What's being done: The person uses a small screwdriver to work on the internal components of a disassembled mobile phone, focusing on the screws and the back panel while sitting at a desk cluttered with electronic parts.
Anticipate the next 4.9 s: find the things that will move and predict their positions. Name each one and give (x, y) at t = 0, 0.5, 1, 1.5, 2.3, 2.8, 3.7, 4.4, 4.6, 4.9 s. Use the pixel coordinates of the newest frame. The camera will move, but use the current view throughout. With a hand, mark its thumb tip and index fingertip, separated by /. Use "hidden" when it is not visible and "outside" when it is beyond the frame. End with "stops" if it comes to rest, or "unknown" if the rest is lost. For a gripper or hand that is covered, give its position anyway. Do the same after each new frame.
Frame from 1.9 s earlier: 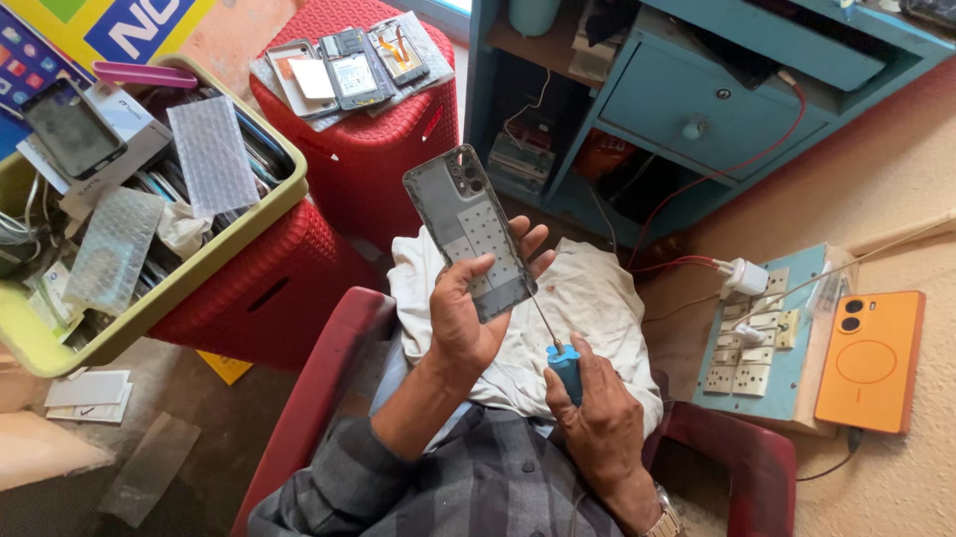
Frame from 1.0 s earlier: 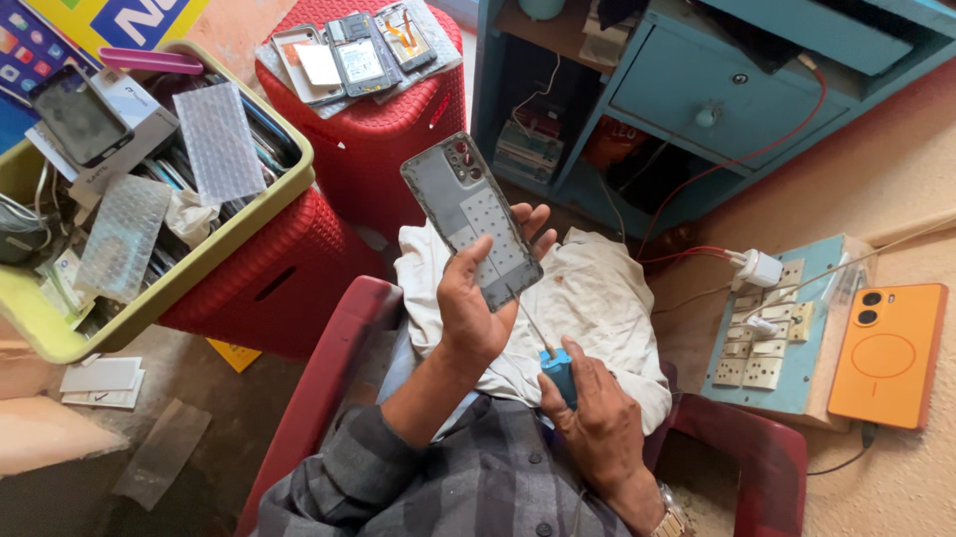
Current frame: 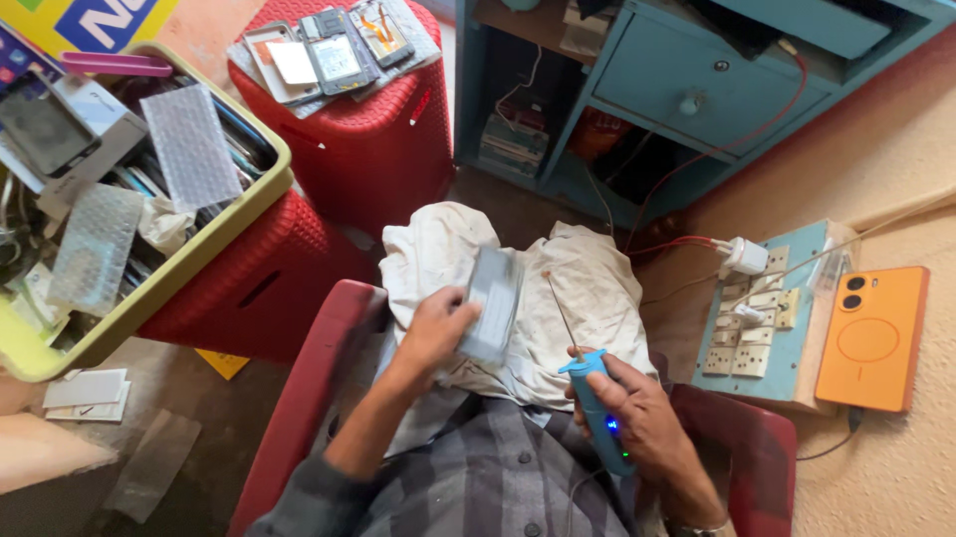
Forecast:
grey phone back panel: (491, 304) (514, 304) (514, 304) (514, 304) (514, 304) (513, 286) (460, 232) (437, 235) stops
blue electric screwdriver tool: (597, 406) (617, 386) (632, 400) (695, 408) (645, 355) (642, 361) (574, 387) (562, 397) stops
left hand: (476, 303)/(480, 293) (516, 345)/(529, 307) (510, 368)/(497, 361) (391, 302)/(380, 303) (466, 297)/(447, 290) (503, 287)/(516, 278) (449, 238)/(490, 213) (432, 244)/(471, 212) (433, 247)/(472, 214) (438, 253)/(479, 219)
right hand: (593, 377)/(572, 357) (593, 381)/(585, 362) (604, 398)/(593, 394) (671, 384)/(646, 372) (638, 323)/(612, 321) (644, 323)/(615, 311) (557, 387)/(569, 354) (544, 397)/(562, 358) (541, 399)/(560, 359) (538, 402)/(555, 360)

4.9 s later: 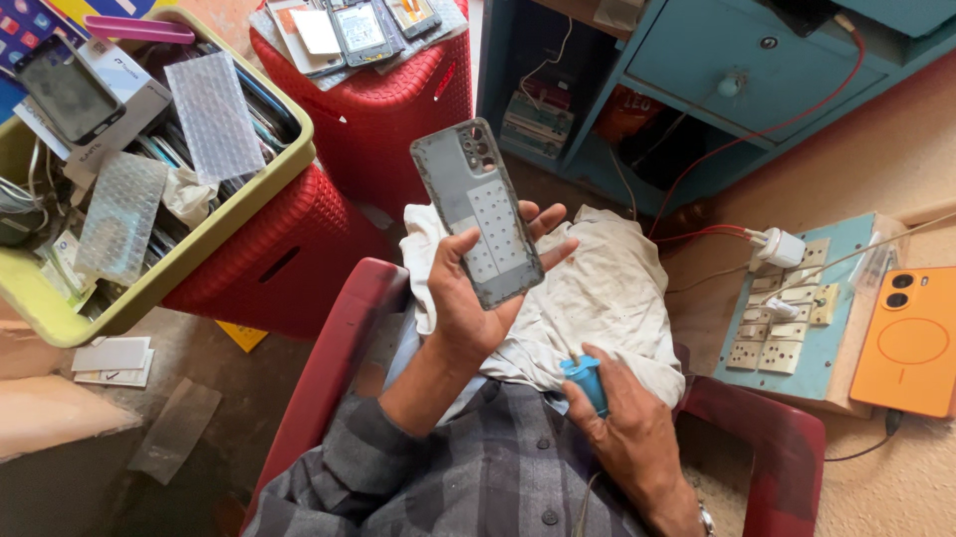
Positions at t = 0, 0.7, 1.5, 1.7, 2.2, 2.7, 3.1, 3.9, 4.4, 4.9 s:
grey phone back panel: (476, 213) (478, 217) (481, 230) (482, 233) (465, 219) (459, 218) (458, 223) stops
left hand: (472, 231)/(515, 196) (474, 232)/(521, 202) (475, 238)/(522, 212) (474, 240)/(523, 214) (468, 239)/(515, 207) (468, 239)/(512, 206) (468, 241)/(507, 206) (463, 240)/(499, 203) (464, 238)/(501, 205) (462, 239)/(504, 210)
right hand: (568, 388)/(587, 345) (571, 380)/(595, 340) (563, 380)/(587, 336) (560, 378)/(586, 335) (575, 386)/(599, 343) (568, 391)/(593, 347) (570, 386)/(595, 345) (563, 394)/(585, 348) (553, 400)/(575, 347) (553, 400)/(573, 349)

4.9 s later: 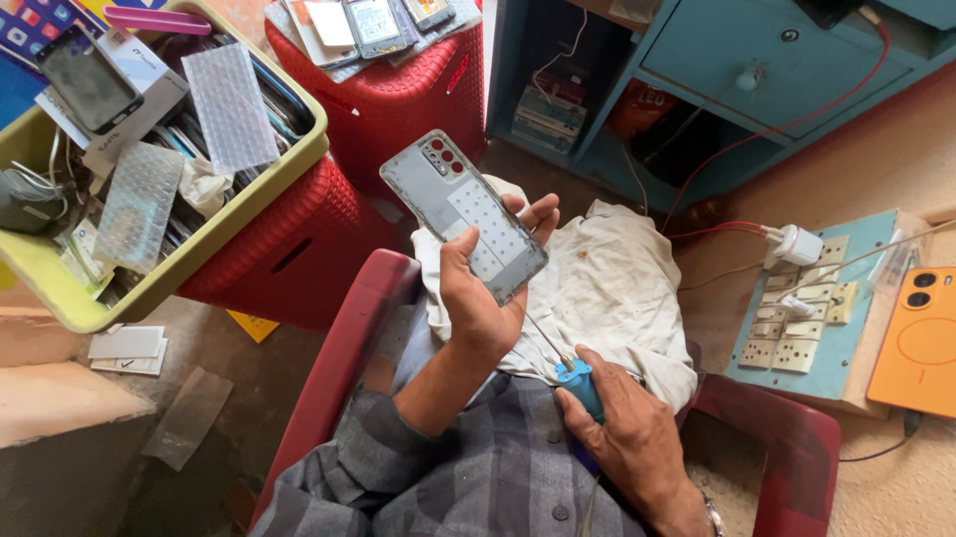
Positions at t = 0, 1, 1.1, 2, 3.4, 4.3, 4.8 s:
left hand: (471, 232)/(513, 203) (471, 231)/(516, 204) (474, 231)/(520, 203) (467, 230)/(503, 196) (461, 227)/(497, 193) stops
right hand: (559, 396)/(581, 345) (565, 389)/(587, 339) (563, 391)/(587, 340) (567, 384)/(592, 335) stops

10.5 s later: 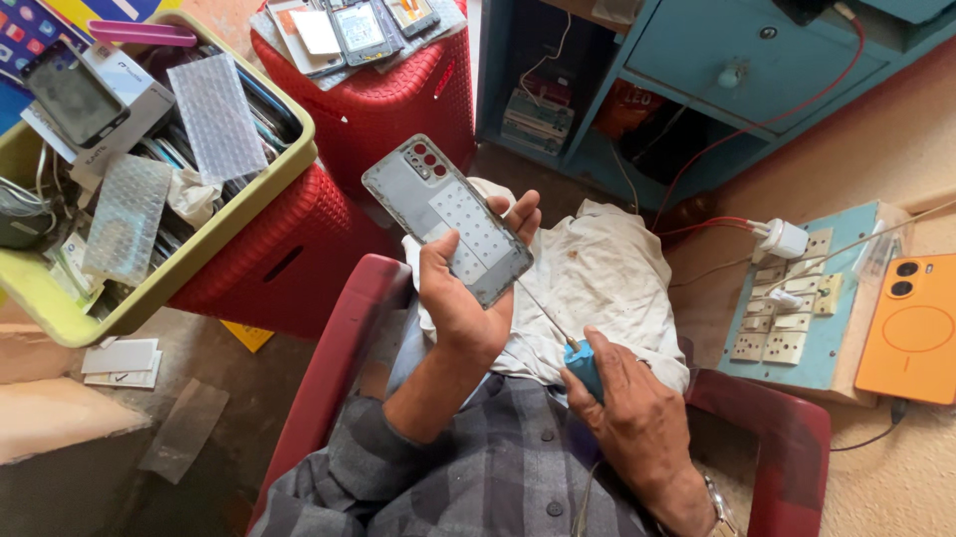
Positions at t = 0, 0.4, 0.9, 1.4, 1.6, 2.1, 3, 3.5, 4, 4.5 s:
grey phone back panel: (447, 221) (445, 219) (439, 217) (441, 217) (446, 220) (538, 271) (602, 329) stops
blue electric screwdriver tool: (587, 371) (583, 376) (574, 382) (570, 385) (590, 377) (648, 390) (673, 421) (677, 453) (733, 358) (686, 349)
left hand: (450, 231)/(483, 194) (449, 233)/(487, 197) (444, 233)/(487, 198) (448, 234)/(491, 199) (452, 236)/(492, 198) (537, 282)/(557, 282) (589, 328)/(614, 313) (546, 386)/(534, 375) (520, 342)/(511, 335) (462, 281)/(442, 286)
right hand: (565, 376)/(590, 327) (562, 379)/(586, 330) (554, 388)/(577, 336) (551, 392)/(572, 339) (567, 383)/(592, 333) (651, 347)/(621, 330) (660, 399)/(639, 394) (660, 446)/(634, 424) (705, 329)/(712, 317) (659, 327)/(669, 317)

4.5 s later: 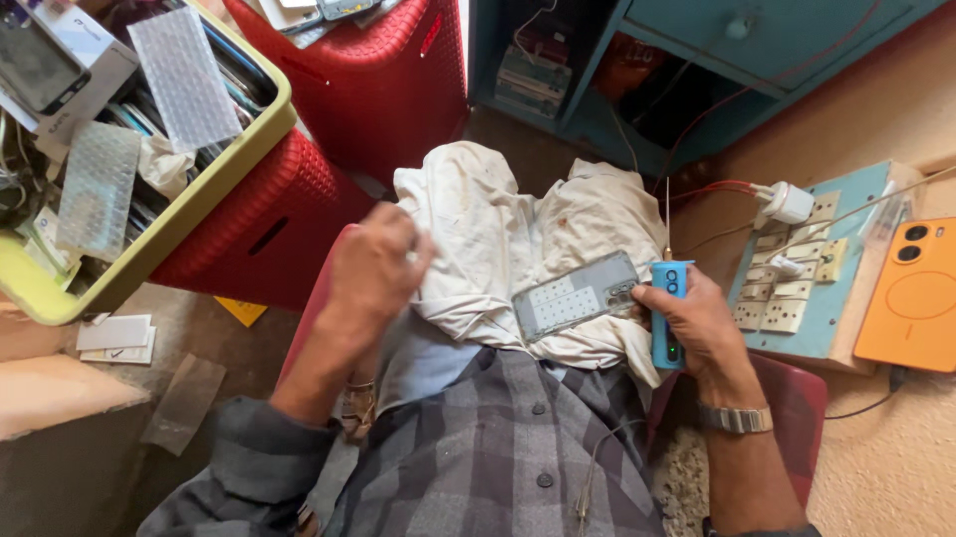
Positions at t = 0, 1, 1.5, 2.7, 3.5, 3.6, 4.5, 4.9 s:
grey phone back panel: (577, 295) (512, 256) (507, 268) stops
blue electric screwdriver tool: (669, 310) (620, 351) (559, 315) (550, 319) stops
left hand: (436, 241)/(414, 248) (444, 175)/(497, 146) (434, 194)/(520, 178) (452, 202)/(529, 192) stops
right hand: (642, 288)/(653, 278) (611, 311)/(603, 312) (539, 308)/(565, 272) (531, 316)/(556, 275) (535, 318)/(560, 277) (531, 321)/(556, 279) (527, 323)/(550, 280) (531, 318)/(558, 278)

